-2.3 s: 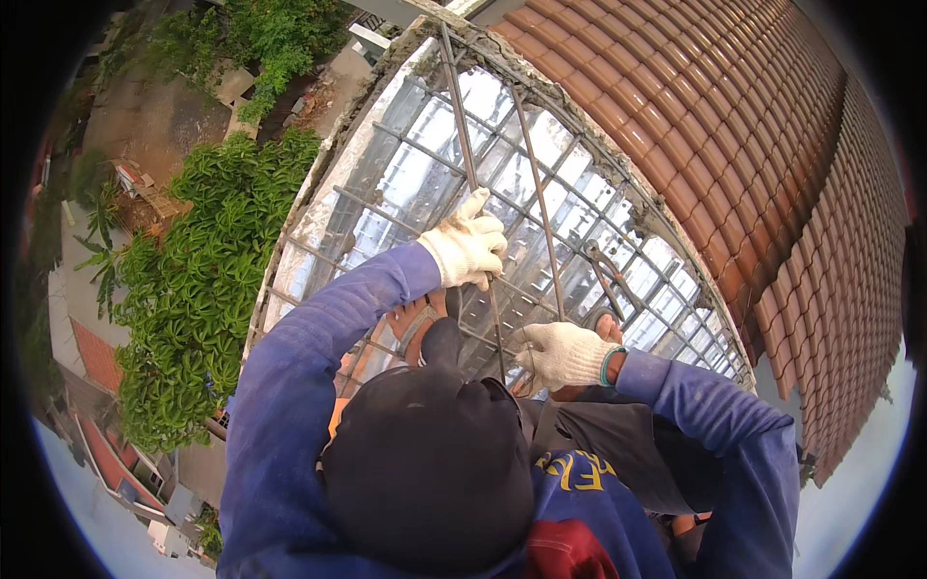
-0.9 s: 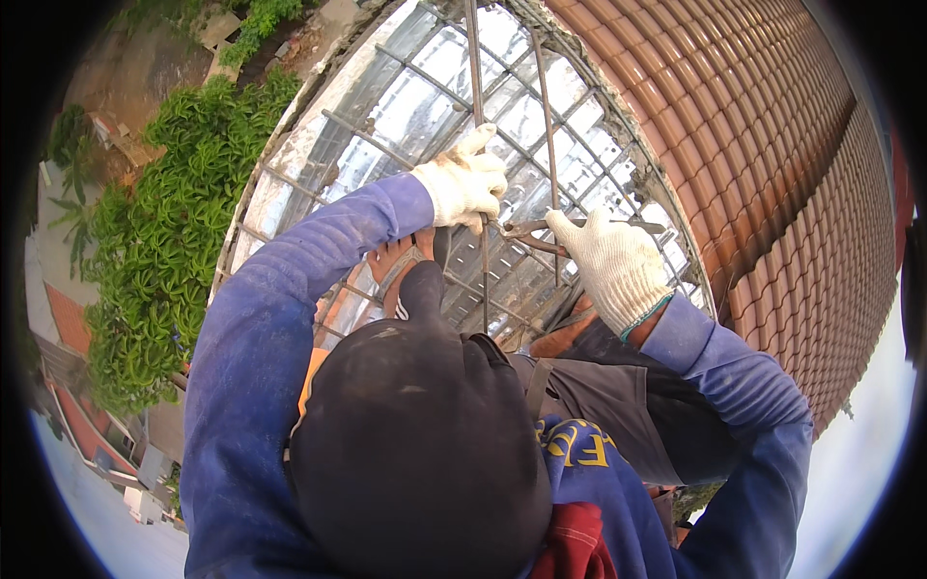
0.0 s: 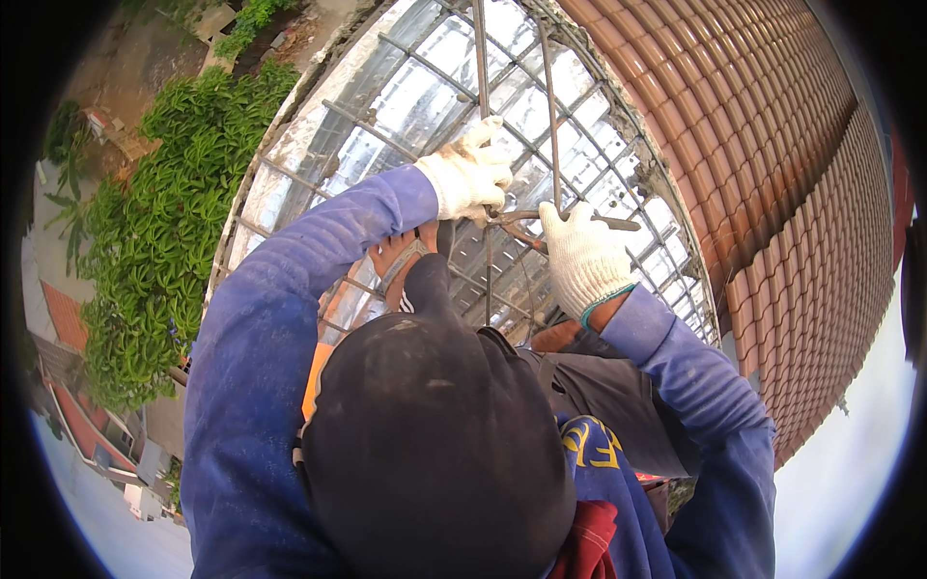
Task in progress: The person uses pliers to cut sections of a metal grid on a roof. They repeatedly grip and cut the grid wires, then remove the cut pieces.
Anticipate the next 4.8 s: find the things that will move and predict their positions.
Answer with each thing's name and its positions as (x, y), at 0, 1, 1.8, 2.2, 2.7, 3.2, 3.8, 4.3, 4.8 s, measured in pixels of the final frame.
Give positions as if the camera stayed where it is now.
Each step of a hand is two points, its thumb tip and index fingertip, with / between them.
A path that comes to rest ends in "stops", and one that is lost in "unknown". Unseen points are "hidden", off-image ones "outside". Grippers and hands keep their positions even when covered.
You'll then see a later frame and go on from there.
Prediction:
long steel pliers with orange marks: (545, 227) (513, 247) (514, 249) (509, 250) (498, 256) (505, 263) (508, 258) (531, 259) (539, 227)
left hand: (482, 217)/(490, 205) (491, 183)/(464, 179) (523, 148)/(521, 116) (544, 171)/(567, 141) (553, 167)/(564, 142) (554, 164)/(562, 143) (556, 163)/(566, 143) (556, 158)/(566, 141) (547, 145)/(553, 131)
right hand: (566, 252)/(558, 213) (527, 268)/(526, 243) (526, 278)/(528, 241) (531, 271)/(531, 247) (506, 286)/(494, 281) (498, 274)/(484, 288) (514, 268)/(498, 294) (546, 315)/(575, 275) (570, 252)/(572, 226)

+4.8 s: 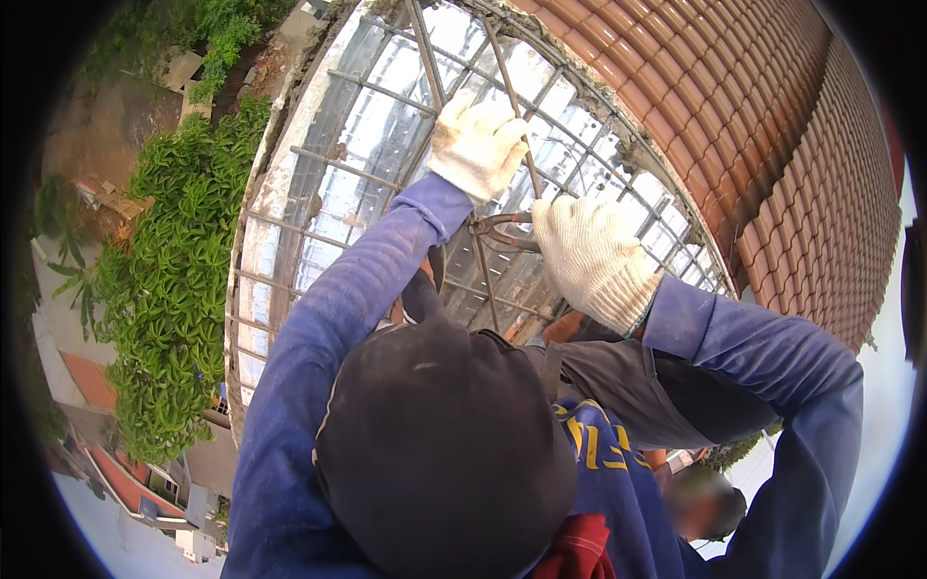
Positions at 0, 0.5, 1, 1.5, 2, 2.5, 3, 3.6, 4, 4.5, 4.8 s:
long steel pliers with orange marks: (521, 232) (524, 244) (524, 247) (524, 260) (525, 226) (522, 243) (525, 251) (524, 262) (523, 235) (529, 250) (552, 276)
left hand: (519, 144)/(522, 128) (514, 142)/(521, 126) (512, 140)/(523, 125) (514, 141)/(522, 126) (513, 140)/(523, 125) (513, 139)/(523, 124) (514, 140)/(524, 124) (515, 139)/(524, 123) (514, 138)/(523, 124) (507, 152)/(509, 129) (522, 280)/(540, 247)
right hand: (559, 249)/(557, 223) (551, 268)/(568, 254) (551, 288)/(565, 246) (526, 279)/(537, 301) (558, 228)/(558, 212) (539, 278)/(561, 265) (554, 296)/(561, 276) (529, 279)/(536, 307) (565, 282)/(561, 237) (550, 276)/(555, 293) (545, 278)/(537, 286)

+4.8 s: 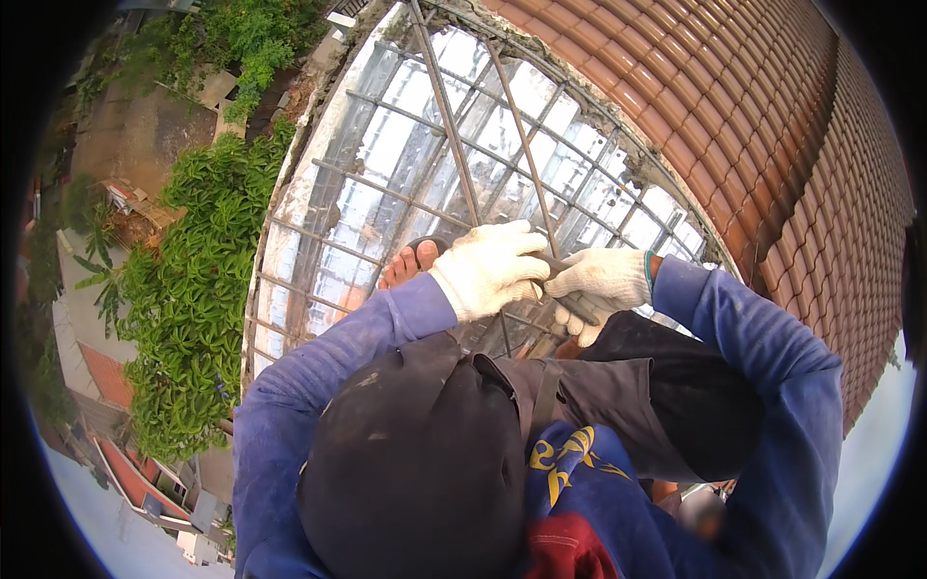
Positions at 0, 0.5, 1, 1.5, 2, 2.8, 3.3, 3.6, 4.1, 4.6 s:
long steel pliers with orange marks: (558, 287) (557, 323) (548, 316) (537, 308) stops
thin tie wire: hidden hidden (497, 252) (530, 193) (487, 195) (524, 195) (517, 213) (526, 220) (557, 265) (547, 256)
left hand: (527, 291)/(545, 257) (492, 156)/(504, 167) (503, 224)/(495, 215) (528, 217)/(516, 235) (503, 179)/(485, 159) (521, 183)/(508, 182) (530, 251)/(518, 241) (541, 248)/(537, 232) (534, 247)/(523, 237) (539, 250)/(506, 256)
right hand: (550, 288)/(544, 298) (589, 330)/(553, 311) (514, 322)/(488, 300) (558, 191)/(560, 178) (508, 225)/(516, 223) (522, 225)/(531, 207) (519, 227)/(529, 220) (521, 218)/(537, 215) (620, 248)/(619, 244) (573, 259)/(574, 256)

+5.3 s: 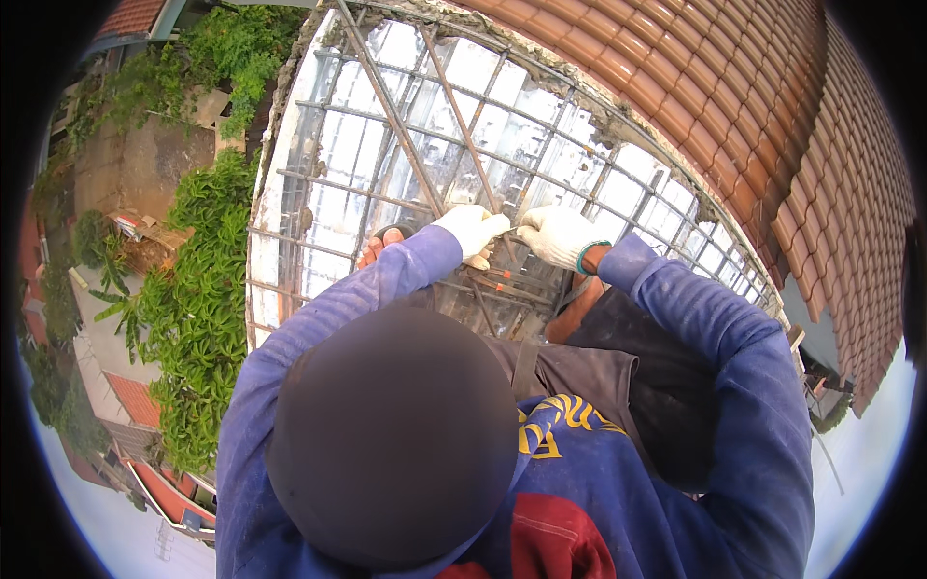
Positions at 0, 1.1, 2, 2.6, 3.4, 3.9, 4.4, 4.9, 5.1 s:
long steel pliers with orange marks: (507, 284) (507, 284) (507, 284) (505, 295) (526, 322) (543, 222) (527, 259) (521, 268) (506, 256)
left hand: (509, 224)/(497, 235) (500, 231)/(503, 225) (509, 222)/(497, 246) (510, 222)/(490, 251) (510, 226)/(492, 253) (509, 223)/(493, 249) (501, 235)/(498, 233) (502, 231)/(497, 231) (497, 241)/(493, 233)
right hand: (523, 232)/(526, 232) (506, 255)/(509, 245) (512, 234)/(524, 242) (487, 314)/(489, 299) (536, 351)/(546, 330) (529, 243)/(543, 237) (505, 264)/(508, 259) (500, 270)/(502, 272) (492, 263)/(498, 264)

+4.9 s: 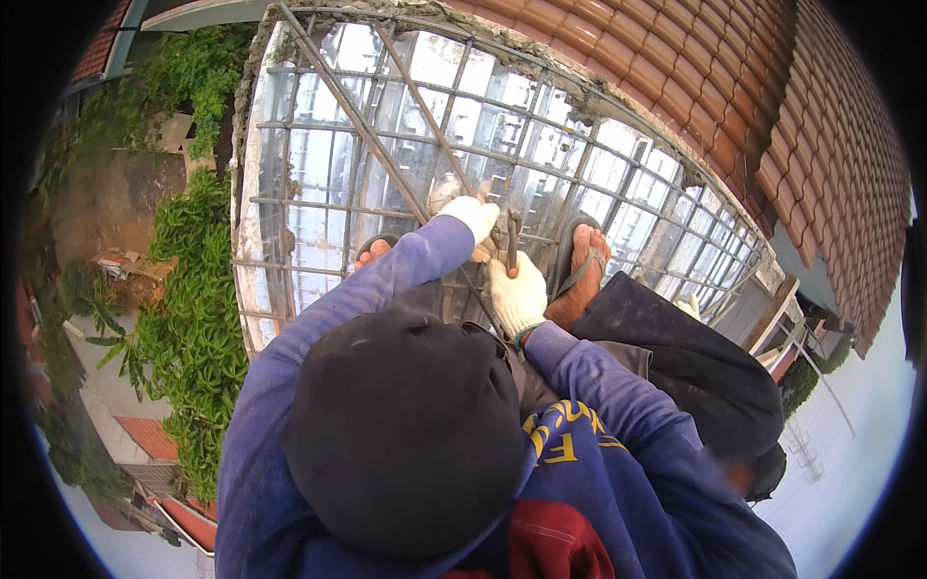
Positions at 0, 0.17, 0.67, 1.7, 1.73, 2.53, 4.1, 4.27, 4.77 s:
long steel pliers with orange marks: (513, 258) (496, 248) (554, 252) (549, 221) (549, 220) (551, 233) (546, 257) (542, 263) (526, 282)
left hand: (488, 220)/(483, 220) (485, 231)/(479, 222) (498, 209)/(490, 224) (497, 208)/(491, 228) (497, 207)/(491, 227) (498, 214)/(490, 221) (494, 206)/(482, 233) (498, 206)/(491, 240) (500, 207)/(493, 238)
right hand: (491, 262)/(494, 263) (483, 256)/(489, 256) (540, 264)/(529, 254) (561, 262)/(531, 210) (559, 258)/(530, 210) (552, 251)/(538, 229) (551, 268)/(552, 268) (543, 285)/(552, 279) (513, 315)/(513, 310)

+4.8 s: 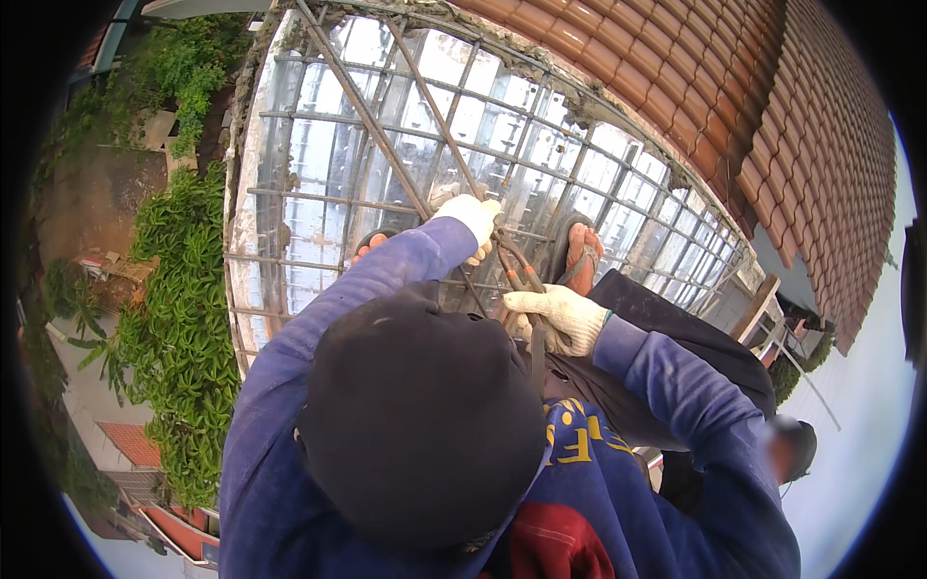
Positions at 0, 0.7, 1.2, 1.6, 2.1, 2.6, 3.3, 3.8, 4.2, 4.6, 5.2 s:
long steel pliers with orange marks: (523, 278) (538, 269) (521, 280) (539, 255) (539, 254) (535, 268) (543, 260) (543, 263) (544, 241) (548, 246) (550, 231)
right hand: (512, 309)/(511, 305) (537, 285)/(540, 284) (513, 315)/(524, 296) (557, 278)/(565, 255) (547, 278)/(561, 283) (530, 298)/(542, 316) (554, 293)/(565, 295) (559, 306)/(565, 311) (562, 268)/(579, 266) (582, 285)/(590, 245) (590, 248)/(586, 216)

